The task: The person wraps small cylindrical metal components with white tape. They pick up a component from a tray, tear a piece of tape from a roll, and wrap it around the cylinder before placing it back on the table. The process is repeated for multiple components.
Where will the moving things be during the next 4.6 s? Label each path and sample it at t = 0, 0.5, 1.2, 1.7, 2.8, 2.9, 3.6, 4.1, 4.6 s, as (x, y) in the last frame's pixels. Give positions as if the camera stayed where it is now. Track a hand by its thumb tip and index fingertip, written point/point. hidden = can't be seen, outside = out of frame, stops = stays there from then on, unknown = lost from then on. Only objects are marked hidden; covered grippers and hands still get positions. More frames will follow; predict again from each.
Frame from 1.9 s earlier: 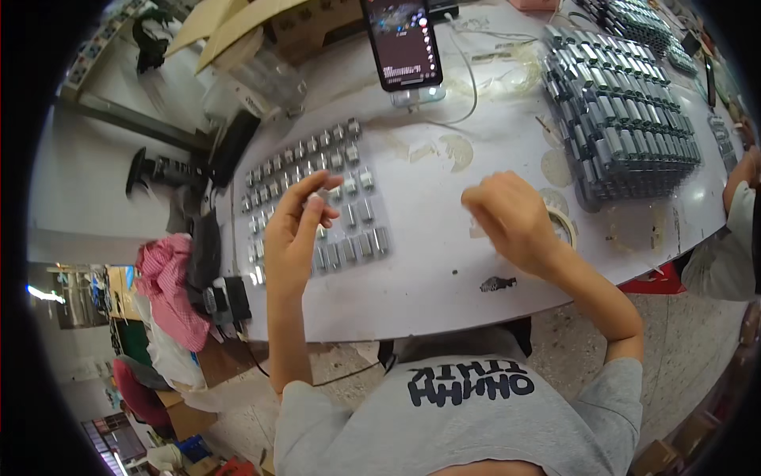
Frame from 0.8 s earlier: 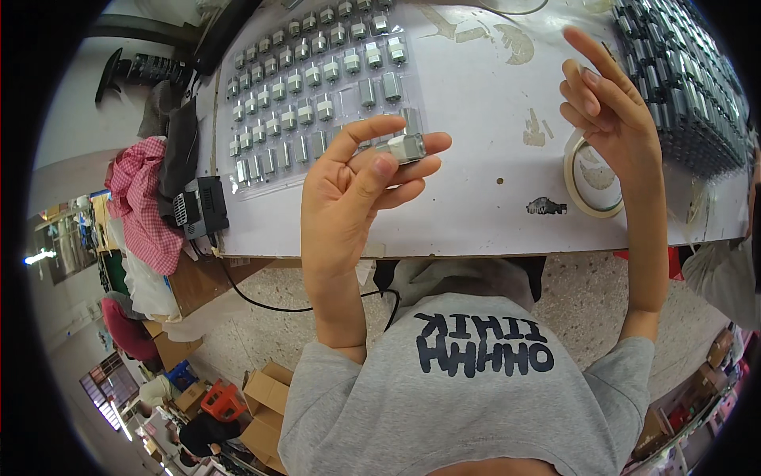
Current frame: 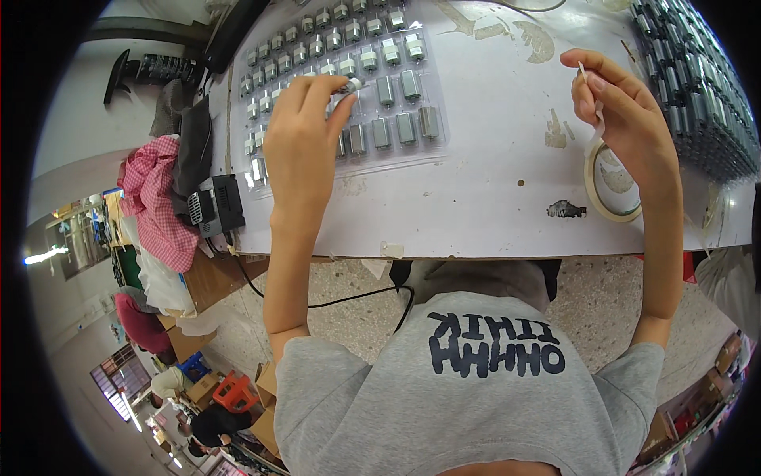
small silver cylindrical motor: (348, 86) (365, 100) stops
small silver cylindrical motor: (385, 90) (385, 90) (382, 95) (376, 97) (482, 265) (483, 270) (484, 300) (484, 318) (536, 173)
left hand: (347, 100)/(338, 87) (356, 106)/(352, 93) (379, 101)/(364, 84) (371, 112)/(366, 94) (518, 182)/(503, 143) (525, 212)/(511, 160) (458, 237)/(463, 224) (480, 321)/(489, 306) (542, 191)/(533, 169)
right hand: (595, 79)/(558, 64) (595, 65)/(580, 63) (615, 79)/(582, 43) (624, 129)/(603, 115) (590, 164)/(575, 165) (589, 150)/(577, 148) (592, 136)/(580, 139) (601, 146)/(587, 136) (578, 193)/(571, 189)

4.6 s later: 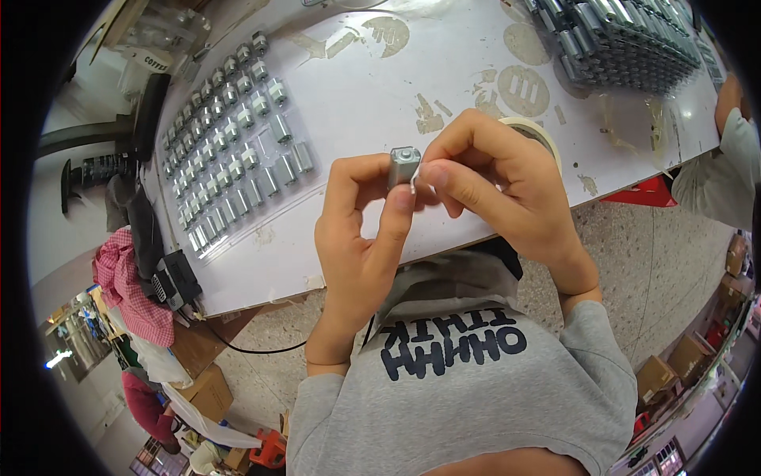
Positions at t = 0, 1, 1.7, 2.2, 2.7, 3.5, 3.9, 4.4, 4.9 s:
small silver cylindrical motor: (403, 169) (399, 178) (407, 161) (390, 184) (385, 184) (393, 180) (384, 180) (392, 194) (388, 175)
left hand: (406, 186)/(395, 167) (414, 200)/(392, 153) (407, 192)/(388, 149) (397, 200)/(377, 138) (384, 209)/(371, 140) (417, 199)/(380, 141) (404, 205)/(363, 138) (389, 233)/(370, 146) (367, 194)/(378, 129)
right hand: (436, 176)/(432, 174) (418, 197)/(431, 189) (398, 178)/(433, 178) (428, 192)/(423, 197) (407, 181)/(417, 190) (415, 184)/(422, 187) (426, 204)/(426, 194) (425, 194)/(426, 197) (458, 186)/(446, 136)

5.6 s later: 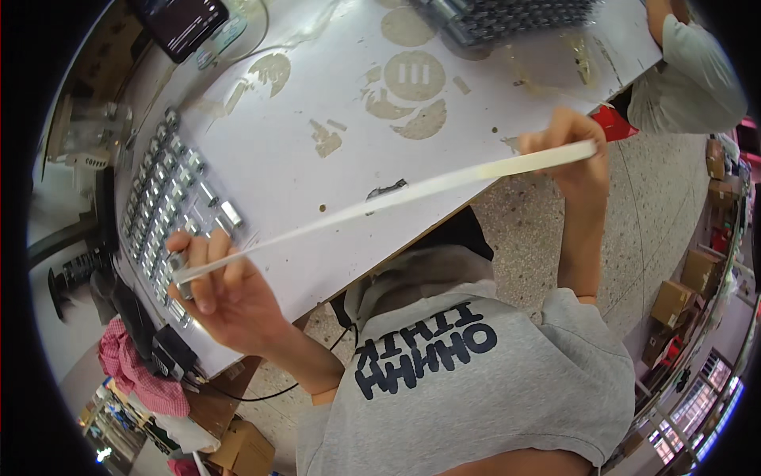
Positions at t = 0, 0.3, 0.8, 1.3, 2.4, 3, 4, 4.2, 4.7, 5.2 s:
small silver cylindrical motor: (181, 275) (202, 274) (276, 241) (324, 218) (313, 250) (314, 258) (339, 259) (339, 237) (337, 244) (331, 245)
roll of white tape: (561, 155) (618, 106) (621, 82) (605, 61) hidden hidden hidden hidden hidden hidden
left hand: (166, 288)/(167, 246) (179, 289)/(187, 241) (252, 262)/(271, 200) (335, 241)/(302, 182) (344, 265)/(264, 221) (329, 307)/(284, 216) (347, 302)/(302, 183) (360, 251)/(307, 179) (375, 258)/(312, 211) (364, 259)/(300, 209)
right hand: (554, 151)/(550, 148) (631, 111)/(627, 104) (658, 111)/(655, 117) (600, 70)/(623, 72) (355, 241)/(332, 200) (360, 256)/(361, 256) (352, 262)/(368, 233) (361, 252)/(367, 225) (380, 246)/(380, 244) (371, 232)/(380, 231)

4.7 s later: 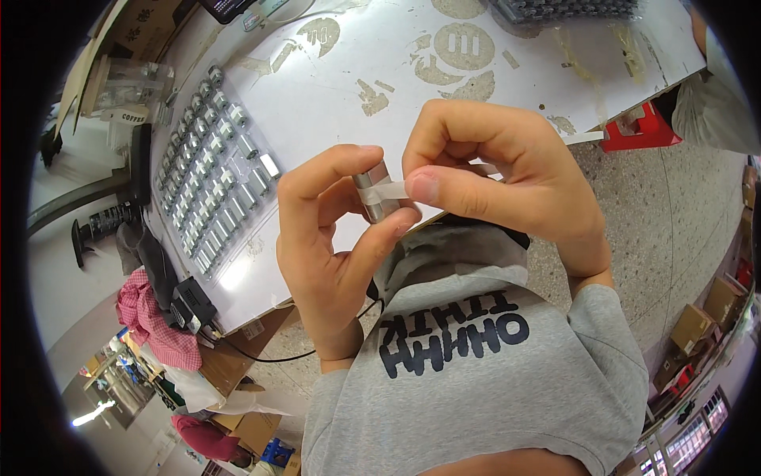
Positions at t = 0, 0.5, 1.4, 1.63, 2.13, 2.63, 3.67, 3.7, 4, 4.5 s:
small silver cylindrical motor: (377, 193) (371, 192) (414, 172) (414, 166) (387, 180) (385, 193) (390, 167) stops
left hand: (415, 214)/(355, 156) (403, 211)/(343, 153) (441, 235)/(375, 99) (431, 199)/(380, 113) (414, 207)/(359, 136) (389, 223)/(348, 133) (406, 184)/(378, 125) (410, 185)/(380, 125) (414, 178)/(368, 120) (410, 180)/(372, 124)
right hand: (423, 191)/(423, 192) (414, 180)/(424, 181) (403, 196)/(407, 139) (404, 179)/(404, 143) (448, 178)/(453, 173) (434, 188)/(438, 184) (434, 175)/(438, 176) (436, 176)/(440, 176) (433, 178)/(443, 175) (428, 169)/(438, 163)

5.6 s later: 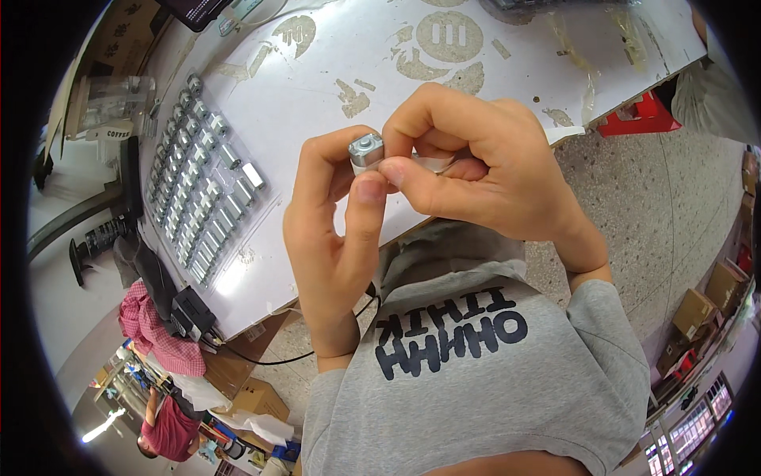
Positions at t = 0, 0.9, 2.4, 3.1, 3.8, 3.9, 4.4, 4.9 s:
small silver cylindrical motor: (367, 155) (342, 151) (209, 175) (218, 176) stops
small silver cylindrical motor: (231, 157) (231, 157) (231, 157) (231, 157) (231, 157) (231, 156) (227, 164) (264, 217)
roll of white tape: hidden hidden hidden (503, 253) (319, 301) (310, 306) hidden hidden
left hand: (375, 168)/(366, 143) (341, 147)/(383, 155) (215, 185)/(203, 180) (170, 215)/(162, 199) (236, 161)/(221, 146) (242, 160)/(226, 145) (232, 171)/(223, 153) (257, 235)/(269, 198)
right hand: (395, 181)/(411, 158) (419, 224)/(427, 223) unknown

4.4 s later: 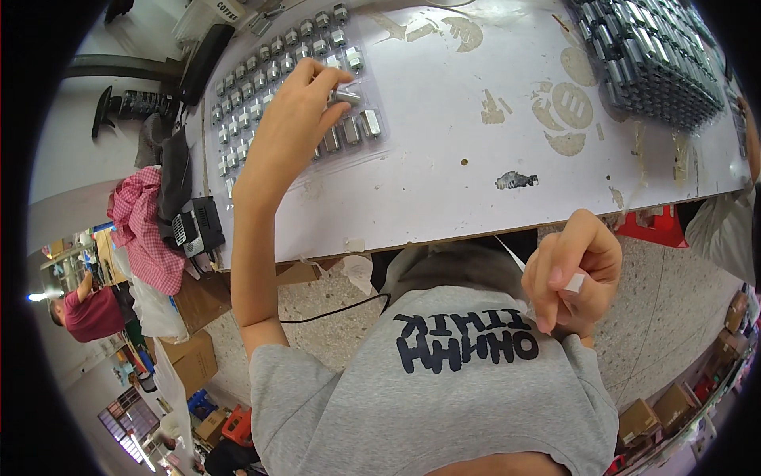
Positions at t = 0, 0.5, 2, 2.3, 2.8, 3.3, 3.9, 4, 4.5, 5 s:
small silver cylindrical motor: (345, 96) (417, 157) (504, 194) (551, 174) (538, 163) (520, 168) (504, 262) (501, 258) (498, 229) (480, 184)
left hand: (347, 105)/(346, 85) (405, 165)/(419, 143) (483, 216)/(487, 185) (482, 162)/(504, 105) outside (466, 165)/(482, 95) (481, 260)/(495, 221) (479, 261)/(490, 221) (484, 240)/(487, 199) (478, 203)/(454, 174)
right hand: (563, 278)/(553, 267) (511, 245)/(494, 234) (486, 196)/(504, 205) (548, 164)/(542, 181) (538, 161)/(530, 173) (517, 169)/(509, 174) (507, 290)/(512, 265) (513, 291)/(509, 266) (521, 271)/(521, 258) (501, 277)/(511, 256)

